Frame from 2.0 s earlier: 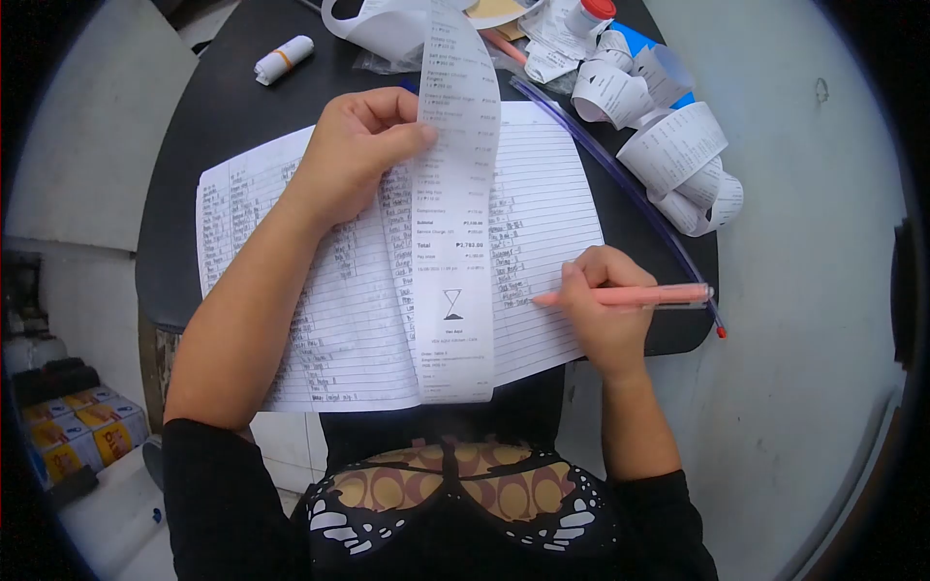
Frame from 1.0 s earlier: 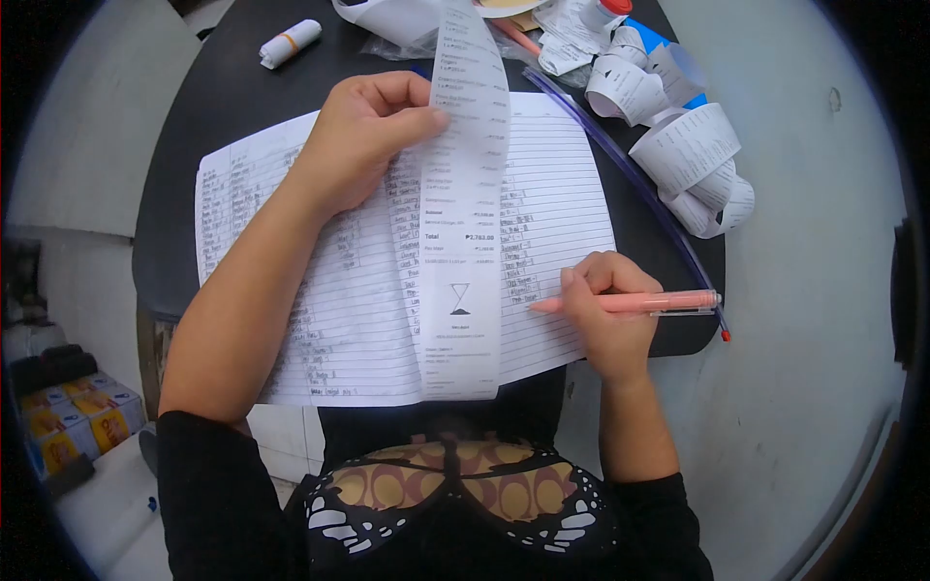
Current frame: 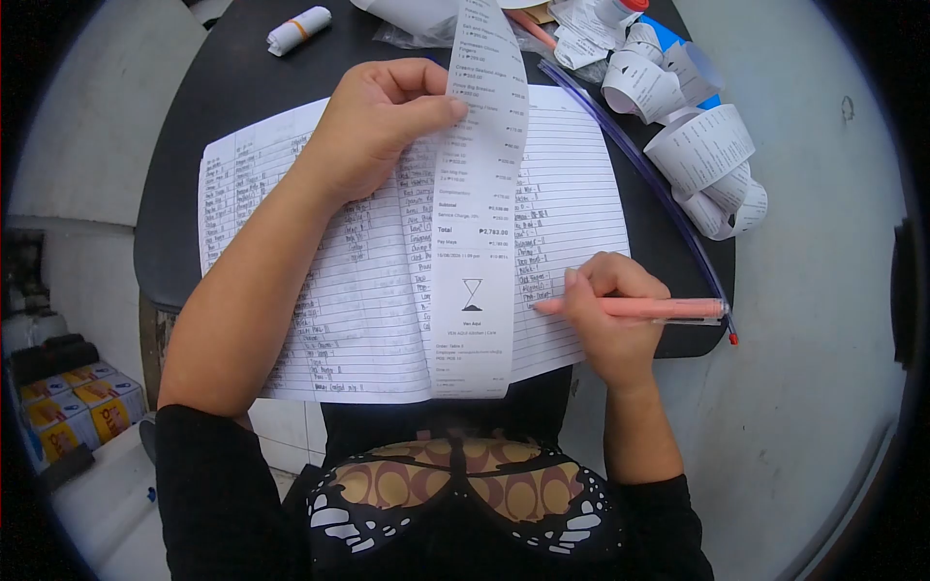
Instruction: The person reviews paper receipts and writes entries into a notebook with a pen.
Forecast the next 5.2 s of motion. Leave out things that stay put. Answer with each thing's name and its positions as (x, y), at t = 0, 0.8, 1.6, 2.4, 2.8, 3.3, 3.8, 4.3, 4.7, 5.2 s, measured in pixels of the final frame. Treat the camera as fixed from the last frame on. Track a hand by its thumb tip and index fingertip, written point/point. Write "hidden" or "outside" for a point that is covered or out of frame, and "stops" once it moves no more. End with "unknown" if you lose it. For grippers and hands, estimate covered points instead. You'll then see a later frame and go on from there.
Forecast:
right hand: (565, 277)/(587, 308) (569, 278)/(591, 311) (574, 278)/(595, 309) (586, 273)/(602, 306) (586, 271)/(602, 305) (589, 273)/(605, 305) (569, 286)/(592, 320) stops

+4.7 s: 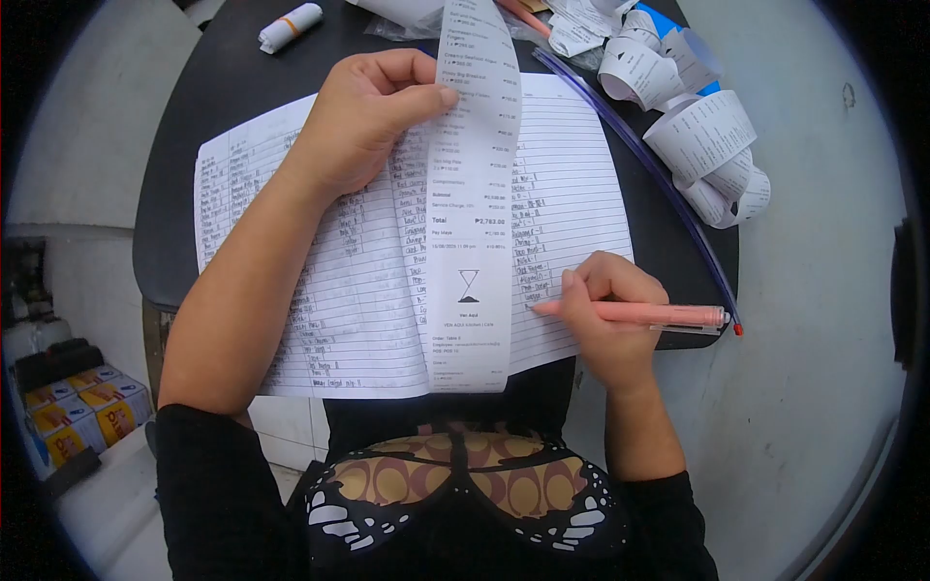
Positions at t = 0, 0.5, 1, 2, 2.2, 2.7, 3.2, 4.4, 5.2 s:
long white receipt strip: (478, 90) (478, 91) (478, 92) (478, 92) (478, 92) (478, 91) (479, 82) (480, 44) (477, 31)
pink pen: (631, 312) (636, 307) (636, 310) (642, 309) (643, 310) (648, 303) (658, 289) (577, 88) (575, 90)
left hand: (451, 97)/(454, 95) (451, 98)/(453, 98) (453, 98)/(461, 93) (453, 99)/(461, 94) (452, 96)/(456, 93) (450, 96)/(456, 93) (447, 99)/(450, 95) (429, 62)/(448, 75) (451, 78)/(456, 85)
right hand: (564, 278)/(586, 308) (570, 275)/(589, 308) (570, 277)/(592, 308) (578, 274)/(598, 307) (578, 275)/(598, 307) (589, 269)/(606, 303) (604, 256)/(615, 281) (499, 83)/(539, 55) (504, 69)/(545, 50)

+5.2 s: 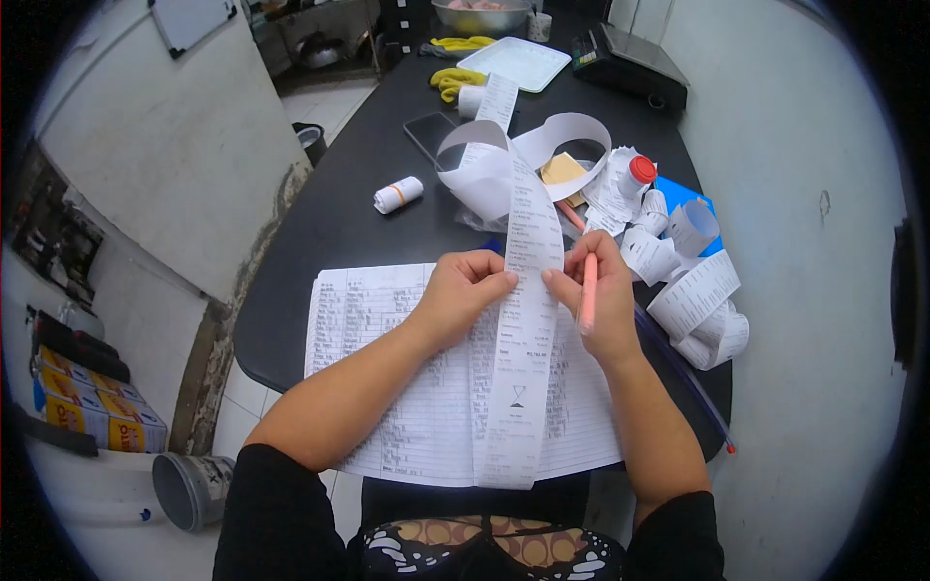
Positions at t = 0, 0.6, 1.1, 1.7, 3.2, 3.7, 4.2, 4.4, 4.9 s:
long white receipt strip: (533, 247) (526, 268) (526, 272) (527, 270) (528, 254) (530, 253) (523, 253) (522, 253) (446, 294)
pink pen: (589, 289) (653, 368) (639, 382) (626, 388) (597, 299) (597, 300) (634, 332) (627, 335) (626, 344)
left hand: (515, 278)/(518, 282) (510, 281)/(510, 284) (512, 281)/(510, 285) (509, 283)/(510, 285) (504, 274)/(508, 282) (511, 289)/(511, 292) (499, 286)/(505, 288) (500, 286)/(504, 287) (431, 337)/(430, 340)
right hand: (548, 275)/(573, 262) (661, 337)/(624, 358) (603, 371)/(613, 384) (585, 373)/(601, 396) (549, 293)/(571, 275) (557, 291)/(574, 280) (618, 303)/(595, 320) (602, 313)/(591, 331) (590, 325)/(594, 334)

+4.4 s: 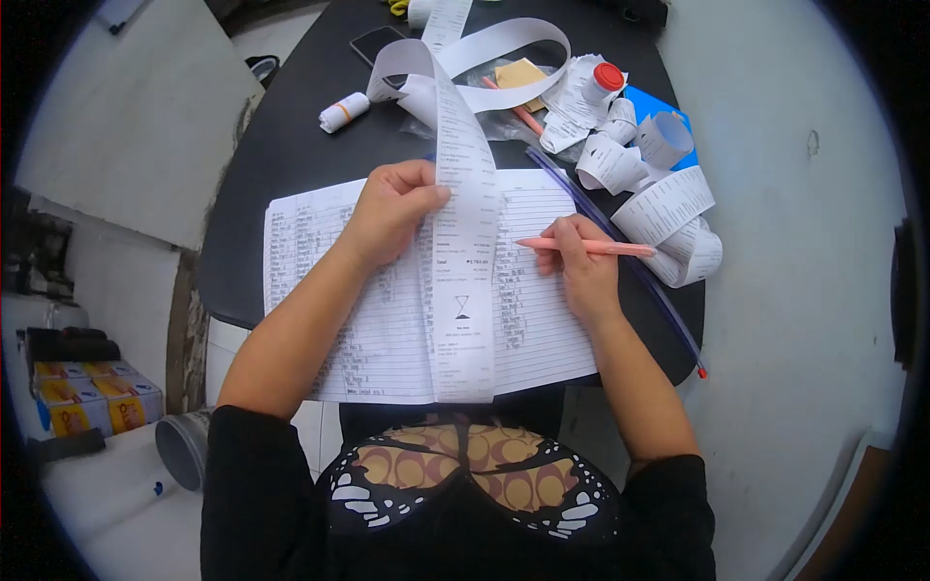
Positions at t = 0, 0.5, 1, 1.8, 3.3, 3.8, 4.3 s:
long white receipt strip: (465, 160) (386, 208) (399, 200) stops
pink pen: (586, 245) (585, 255) (582, 254) (584, 206) (579, 197) (575, 182) (575, 182)
left hand: (443, 195)/(448, 196) (375, 253)/(374, 256) (385, 246)/(384, 250) (386, 257)/(384, 263) stops
right hand: (557, 221)/(547, 239) (545, 233)/(550, 243) (544, 231)/(550, 242) (543, 193)/(560, 214) (543, 186)/(557, 208) (540, 173)/(553, 194) (541, 174)/(554, 195)

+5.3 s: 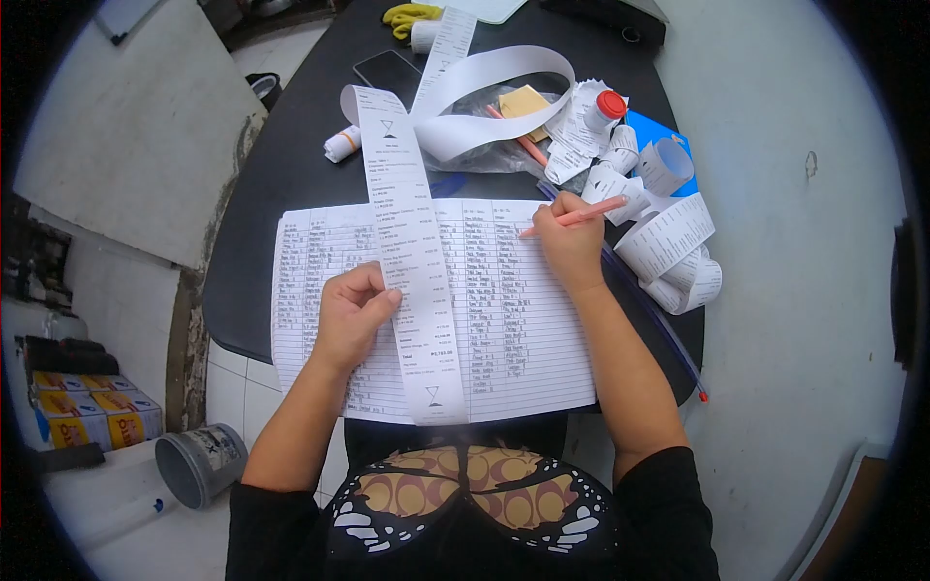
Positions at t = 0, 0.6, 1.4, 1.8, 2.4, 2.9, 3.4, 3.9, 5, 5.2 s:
long white receipt strip: (407, 243) (405, 230) (406, 236) (410, 229) (409, 229) (415, 231) (419, 237) (434, 249) (474, 282) (474, 283)
pink pen: (574, 216) (564, 228) (494, 274) (500, 269) (500, 270) (568, 285) (608, 336) (577, 365) (580, 377) (579, 376)
left hand: (398, 294)/(397, 299) (397, 290)/(396, 297) (380, 282)/(394, 296) (383, 288)/(395, 300) (399, 300)/(398, 306) (401, 301)/(398, 309) (404, 302)/(404, 309) (417, 318)/(414, 321) (438, 339)/(432, 338) (438, 339)/(432, 338)
right hand: (543, 210)/(553, 229) (520, 202)/(517, 212) (441, 287)/(457, 271) (444, 279)/(462, 266) (442, 277)/(461, 263) (566, 248)/(526, 250) (577, 315)/(577, 317) (531, 352)/(542, 364) (537, 357)/(545, 374) (534, 357)/(544, 375)

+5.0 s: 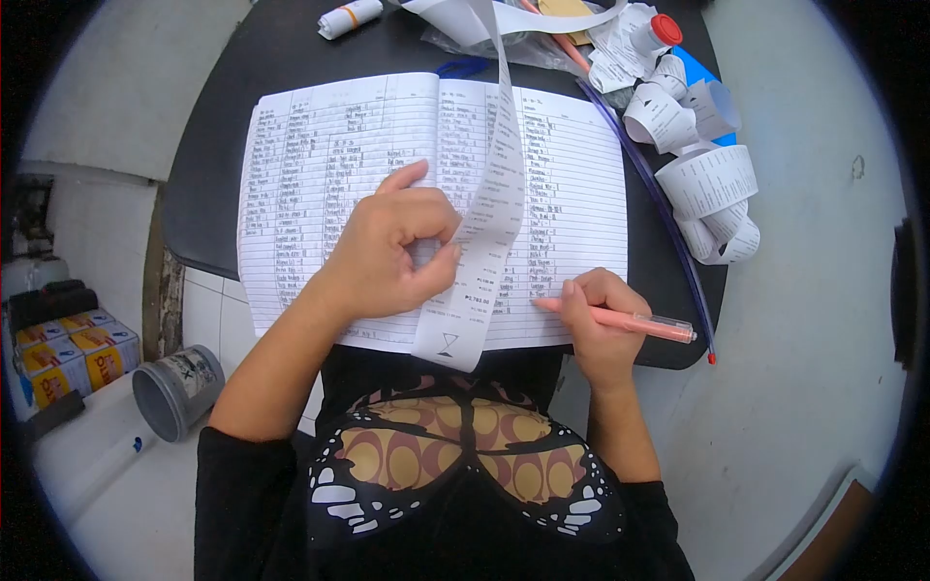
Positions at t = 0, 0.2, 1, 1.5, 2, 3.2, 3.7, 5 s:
right hand: (565, 286)/(572, 308) (562, 286)/(570, 309) (564, 289)/(577, 312) (567, 288)/(580, 312) (576, 286)/(584, 312) (577, 287)/(589, 311) stops

